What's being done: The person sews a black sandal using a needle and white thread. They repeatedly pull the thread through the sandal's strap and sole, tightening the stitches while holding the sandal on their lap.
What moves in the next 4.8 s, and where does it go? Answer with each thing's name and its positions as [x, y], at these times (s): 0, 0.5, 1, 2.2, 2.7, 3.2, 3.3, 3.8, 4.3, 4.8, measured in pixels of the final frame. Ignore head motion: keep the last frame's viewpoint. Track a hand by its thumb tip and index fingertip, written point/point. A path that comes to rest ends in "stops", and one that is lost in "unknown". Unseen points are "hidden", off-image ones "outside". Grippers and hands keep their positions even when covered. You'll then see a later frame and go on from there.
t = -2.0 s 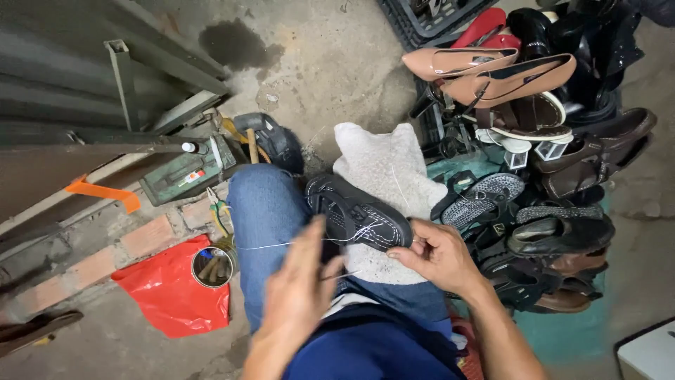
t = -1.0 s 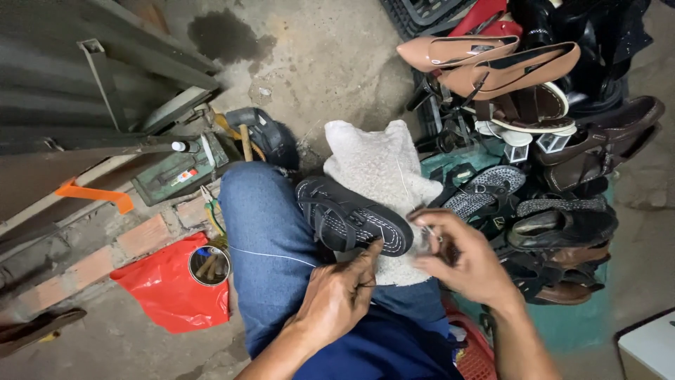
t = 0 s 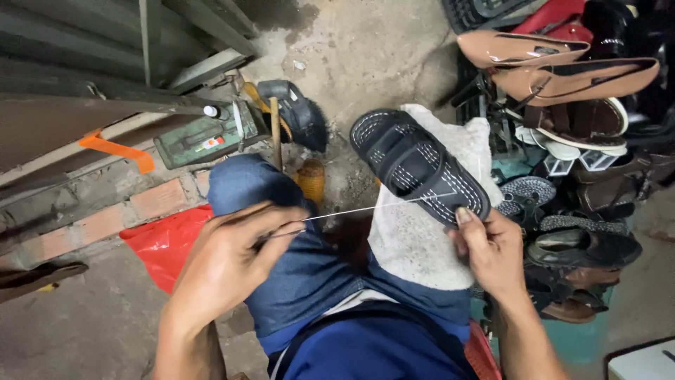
black sandal with white stitching: [419, 169] [412, 169] [397, 210] [391, 208] [376, 208] [374, 210] [370, 211] [362, 215] [359, 216] [364, 221]
white thread: [359, 209] [320, 208] [318, 204] [314, 192] [324, 189] [396, 229] [406, 233] [392, 238] [430, 232] [461, 237]
sewing awl needle: [283, 234] [201, 231] [424, 244] [390, 234] [376, 235] [372, 233] [368, 234] [351, 240] [327, 255] [355, 255]
left hand: [298, 230]/[305, 220] [210, 230]/[209, 222] [390, 274]/[414, 249] [363, 258]/[390, 230] [357, 245]/[375, 231] [372, 241]/[366, 239] [372, 242]/[365, 235] [362, 249]/[338, 244] [336, 259]/[317, 278] [364, 250]/[369, 250]
right hand: [461, 213]/[462, 239] [455, 216]/[453, 234] [452, 233]/[457, 249] [406, 245]/[428, 241] [403, 260]/[404, 237] [411, 247]/[411, 237] [432, 269]/[422, 267] [405, 260]/[392, 218] [488, 247]/[480, 230] [544, 223]/[567, 196]

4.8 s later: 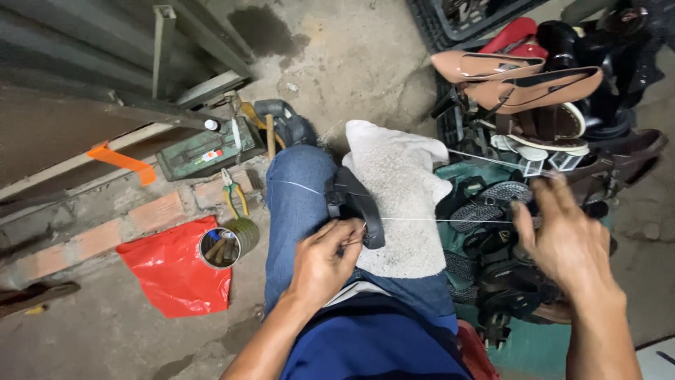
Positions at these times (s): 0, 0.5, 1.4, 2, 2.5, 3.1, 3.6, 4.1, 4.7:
black sandal with white stitching: [354, 207] [349, 207] [369, 207] [372, 204] [381, 203] [383, 202] [381, 198] [381, 198] [389, 196]
white thread: [443, 221] [347, 228] [296, 186] [300, 189] [332, 252] [296, 273] [452, 204] [302, 262] [313, 254]
sewing awl needle: [348, 239] [324, 237] [342, 245] [372, 226] [266, 288] [385, 247] [391, 239] [398, 230] [401, 230]
left hand: [356, 233]/[360, 233] [342, 232]/[330, 244] [370, 240]/[361, 244] [376, 226]/[380, 215] [277, 300]/[278, 302] [383, 239]/[379, 217] [391, 228]/[406, 223] [402, 225]/[414, 221] [408, 226]/[419, 220]
right hand: [515, 204]/[534, 181] [431, 240]/[427, 215] [394, 234]/[405, 232] [403, 229]/[413, 234] [415, 225]/[439, 238] [419, 231]/[441, 240] [517, 199]/[507, 212] [415, 246]/[436, 249] [449, 237]/[447, 197]

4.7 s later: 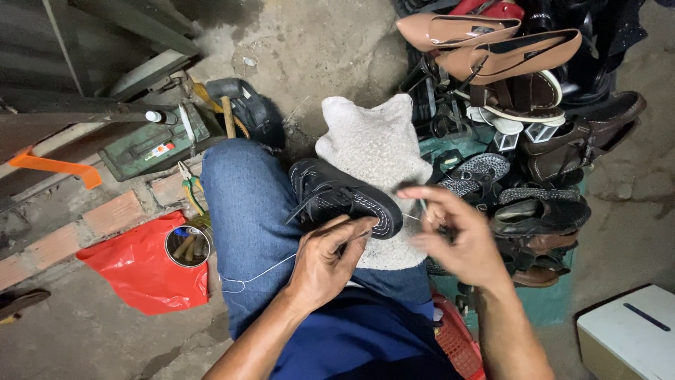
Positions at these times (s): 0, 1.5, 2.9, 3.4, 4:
black sandal with white stitching: [346, 198] [347, 198] [317, 198] stops
white thread: [262, 274] [258, 275] [348, 202] [340, 213] [292, 231]
sewing awl needle: [361, 235] [367, 225] [320, 220] [314, 224] [255, 251]
left hand: [368, 230]/[380, 223] [353, 256]/[371, 224] [317, 228]/[314, 222] [319, 238]/[316, 217] [289, 257]/[258, 244]
right hand: [414, 237]/[412, 192] [399, 222]/[413, 235] [360, 212]/[363, 180] [354, 226]/[343, 212] [372, 237]/[359, 235]

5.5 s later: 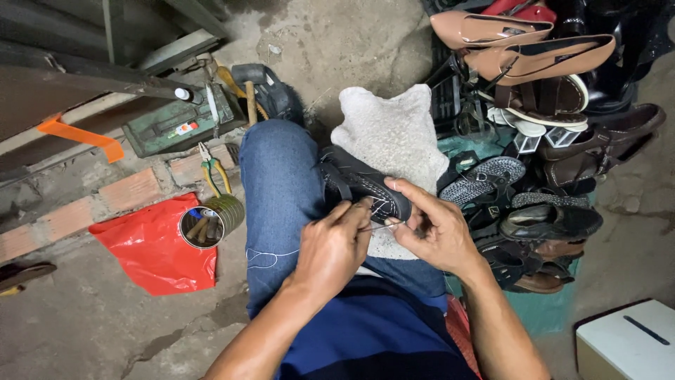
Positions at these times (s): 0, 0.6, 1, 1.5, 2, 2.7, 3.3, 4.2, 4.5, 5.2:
black sandal with white stitching: [364, 185] [380, 186] [384, 193] [385, 194] [392, 191] [392, 191] [398, 185] [396, 182] [390, 177] [355, 193]
white thread: [371, 225] [269, 226] [311, 208] [293, 214] [303, 206] [295, 209] [273, 200] [273, 200] [273, 200] [362, 176]
sewing awl needle: [374, 227] [153, 270] [267, 255] [408, 237] [406, 229] [414, 216] [413, 196] [401, 190] [395, 182] [341, 185]
left hand: [365, 219]/[374, 206] [164, 294]/[163, 281] [333, 270]/[351, 252] [411, 237]/[412, 220] [409, 224]/[424, 215] [416, 218]/[432, 192] [384, 225]/[415, 191] [372, 216]/[403, 183] [379, 203]/[398, 178] [340, 193]/[340, 191]
right hand: [394, 224]/[392, 184] [412, 221]/[420, 178] [416, 232]/[448, 238] [435, 221]/[446, 223] [552, 180]/[535, 199] [430, 215]/[438, 218] [442, 190]/[442, 202] [410, 208]/[432, 212] [399, 200]/[427, 207] [390, 182]/[385, 168]

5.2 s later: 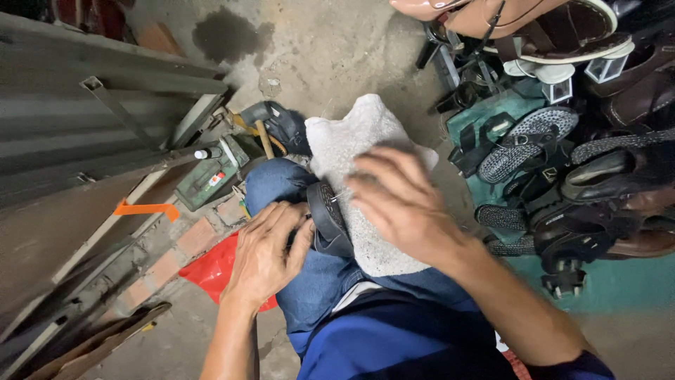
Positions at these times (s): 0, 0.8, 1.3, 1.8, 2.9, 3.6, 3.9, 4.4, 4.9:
black sandal with white stitching: [327, 217] [361, 208] [339, 205] [325, 208] [339, 193] [350, 203] [356, 203] [340, 199] [336, 199]
white thread: [340, 195] [366, 196] [356, 200] [293, 220] [324, 210] [318, 234] [253, 241] [249, 234] [222, 234]
sewing awl needle: [311, 213] [346, 203] [322, 203] [267, 242] [353, 227] [287, 263] [150, 295] [242, 276] [363, 251]
left hand: [310, 222]/[313, 219] [347, 200]/[339, 214] [333, 209]/[325, 213] [291, 241]/[263, 250] [345, 219]/[336, 235] [308, 273]/[299, 276] [146, 295]/[149, 302] [342, 216]/[336, 196] [346, 224]/[361, 212]
right hand: [358, 198]/[346, 188] [377, 200]/[368, 188] [366, 212]/[351, 192] [370, 227]/[348, 228] [362, 216]/[349, 175] [376, 216]/[369, 171] [408, 195]/[413, 186] [425, 160]/[431, 146] [468, 181]/[475, 211]

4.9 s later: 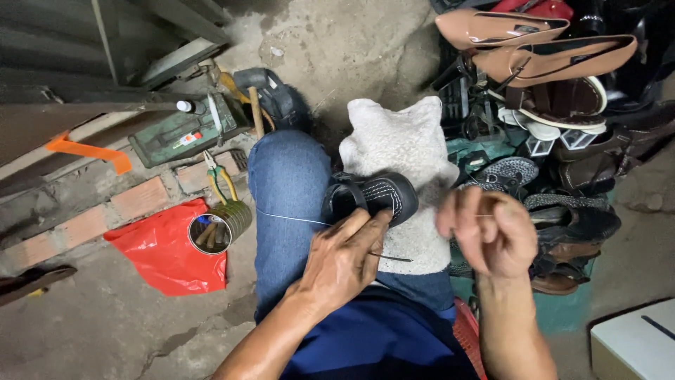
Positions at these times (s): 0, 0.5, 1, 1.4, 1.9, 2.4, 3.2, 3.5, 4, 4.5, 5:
black sandal with white stitching: [371, 199] [378, 195] [387, 202] [388, 203] [380, 204] [362, 211] [367, 213] [375, 212] [369, 220] [350, 213] [352, 215]
white thread: [293, 218] [299, 222] [310, 226] [310, 226] [310, 226] [386, 213] [449, 224] [438, 238] [423, 222] [349, 221] [349, 223]
sewing awl needle: [390, 258] [400, 242] [393, 212] [397, 208] [392, 207] [361, 209] [363, 209] [366, 200] [366, 207] [288, 212] [293, 221]
left hand: [377, 227]/[394, 219] [383, 223]/[403, 212] [365, 249]/[393, 215] [369, 245]/[397, 211] [358, 246]/[392, 207] [340, 223]/[364, 212] [348, 220]/[357, 206] [351, 216]/[367, 198] [359, 215]/[358, 214] [322, 229]/[284, 206] [307, 227]/[305, 238]
right hand: [503, 212]/[495, 239] [405, 216]/[430, 229] [420, 213]/[439, 225] [421, 214]/[439, 226] [405, 226]/[424, 228] [413, 204]/[409, 213] [418, 226]/[407, 212] [404, 225]/[399, 217] [395, 215]/[392, 202] [400, 223]/[395, 199] [454, 243]/[443, 268]

